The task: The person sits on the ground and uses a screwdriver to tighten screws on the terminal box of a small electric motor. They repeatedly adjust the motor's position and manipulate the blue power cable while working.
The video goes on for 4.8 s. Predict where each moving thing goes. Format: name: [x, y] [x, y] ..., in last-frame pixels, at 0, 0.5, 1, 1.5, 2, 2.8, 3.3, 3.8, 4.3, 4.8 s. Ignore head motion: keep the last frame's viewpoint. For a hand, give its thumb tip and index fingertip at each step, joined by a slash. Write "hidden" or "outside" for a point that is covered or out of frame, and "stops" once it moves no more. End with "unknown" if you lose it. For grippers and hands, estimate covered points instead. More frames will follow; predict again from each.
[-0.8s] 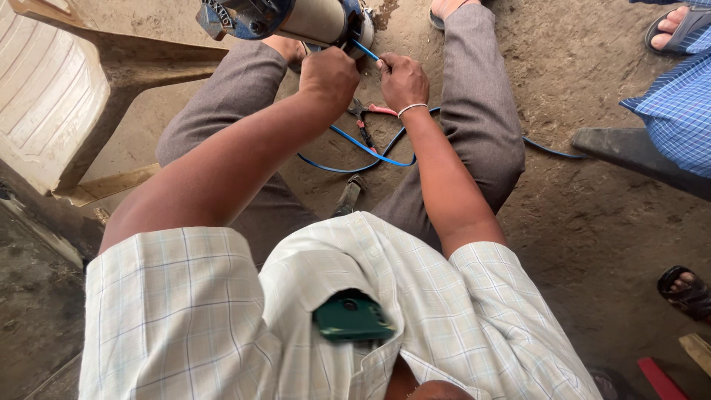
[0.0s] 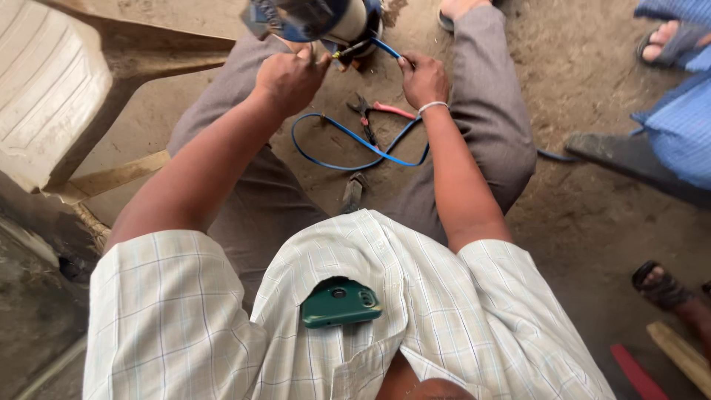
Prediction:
blue and silver electric motor: [324, 19] [318, 15] [313, 6] [314, 17] [325, 21] [335, 21] [331, 21] [327, 24] [317, 19] [319, 23]
left hand: [310, 74]/[323, 55] [326, 73]/[324, 67] [349, 68]/[341, 71] [356, 73]/[355, 72] [362, 73]/[359, 73] [321, 76]/[328, 58] [315, 82]/[330, 57] [327, 87]/[322, 78] [342, 83]/[335, 79] [347, 79]/[340, 74]

